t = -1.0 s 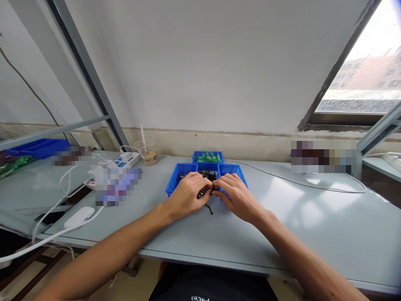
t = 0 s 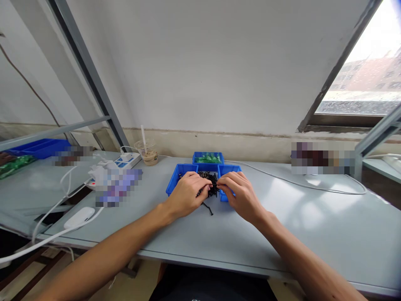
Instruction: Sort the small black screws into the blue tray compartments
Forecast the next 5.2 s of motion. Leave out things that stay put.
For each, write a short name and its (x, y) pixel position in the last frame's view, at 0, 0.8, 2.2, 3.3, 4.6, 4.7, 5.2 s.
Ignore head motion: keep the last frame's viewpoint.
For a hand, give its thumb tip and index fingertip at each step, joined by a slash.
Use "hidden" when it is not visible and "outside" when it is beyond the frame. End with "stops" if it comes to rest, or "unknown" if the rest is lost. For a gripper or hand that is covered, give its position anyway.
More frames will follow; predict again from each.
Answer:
left hand: (209, 187)/(213, 186) (209, 190)/(212, 191) (209, 191)/(211, 195) (210, 192)/(212, 196) (212, 193)/(214, 195) (213, 191)/(215, 188) (213, 211)/(213, 212)
right hand: (220, 183)/(217, 187) (216, 187)/(218, 192) (213, 192)/(213, 187) (215, 189)/(215, 193) (215, 190)/(217, 198) (219, 184)/(220, 191) (233, 171)/(229, 175)

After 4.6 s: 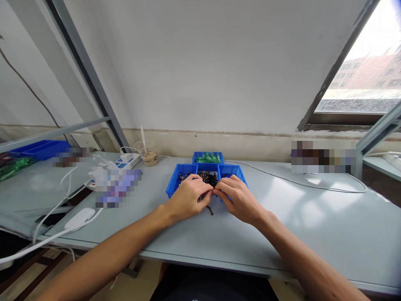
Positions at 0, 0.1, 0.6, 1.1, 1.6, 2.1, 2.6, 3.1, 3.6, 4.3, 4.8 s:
short black cord with metal fitting: (210, 209) (210, 209) (211, 210) (211, 189) (207, 188) (206, 189) (206, 191) stops
left hand: (212, 192)/(214, 195) (213, 190)/(215, 188) (213, 210)/(214, 212) (214, 195)/(212, 195) (212, 188)/(213, 187) (209, 188)/(213, 189) (211, 189)/(213, 191) (211, 189)/(213, 190) (211, 190)/(212, 191) stops
right hand: (215, 190)/(217, 197) (219, 184)/(220, 191) (233, 170)/(228, 174) (214, 190)/(213, 192) (217, 186)/(216, 189) (218, 186)/(217, 190) (216, 186)/(219, 192) stops

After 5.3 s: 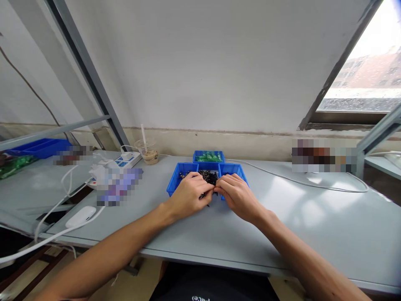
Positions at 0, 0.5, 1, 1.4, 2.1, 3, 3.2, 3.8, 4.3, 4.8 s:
short black cord with metal fitting: (208, 205) (208, 205) (208, 205) (210, 204) (213, 202) (212, 190) (207, 190) (205, 188) stops
left hand: (213, 190)/(213, 195) (213, 191)/(212, 195) (214, 190)/(214, 190) (210, 204)/(212, 204) (213, 200)/(213, 200) (214, 190)/(215, 189) (212, 188)/(215, 187) (212, 184)/(216, 182) (210, 185)/(213, 185) (209, 186)/(213, 185)
right hand: (215, 187)/(218, 194) (215, 189)/(218, 195) (219, 183)/(220, 190) (228, 172)/(231, 180) (227, 173)/(230, 182) (216, 189)/(214, 189) (217, 186)/(214, 187) stops

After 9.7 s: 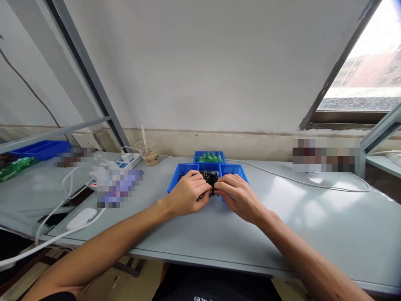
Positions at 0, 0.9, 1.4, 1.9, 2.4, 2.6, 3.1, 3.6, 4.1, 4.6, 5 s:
left hand: (210, 191)/(210, 193) (211, 193)/(210, 196) (212, 193)/(210, 196) (212, 194)/(211, 196) (213, 194)/(211, 196) (213, 193)/(210, 196) (204, 200)/(203, 199) (206, 201)/(206, 202) (210, 196)/(212, 194) stops
right hand: (217, 189)/(215, 192) (215, 192)/(215, 193) (214, 194)/(216, 194) (214, 194)/(216, 194) (214, 194)/(216, 195) (216, 192)/(216, 195) (231, 172)/(238, 181) (222, 179)/(228, 186) (220, 183)/(221, 191) (212, 194)/(214, 195) (211, 197)/(213, 198)

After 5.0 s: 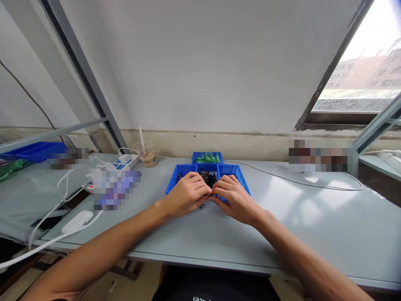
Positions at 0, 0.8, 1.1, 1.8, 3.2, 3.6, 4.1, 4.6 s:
right hand: (209, 197)/(211, 199) (215, 189)/(214, 190) (214, 190)/(214, 191) (214, 190)/(216, 194) (212, 194)/(215, 194) (212, 195)/(214, 196) stops

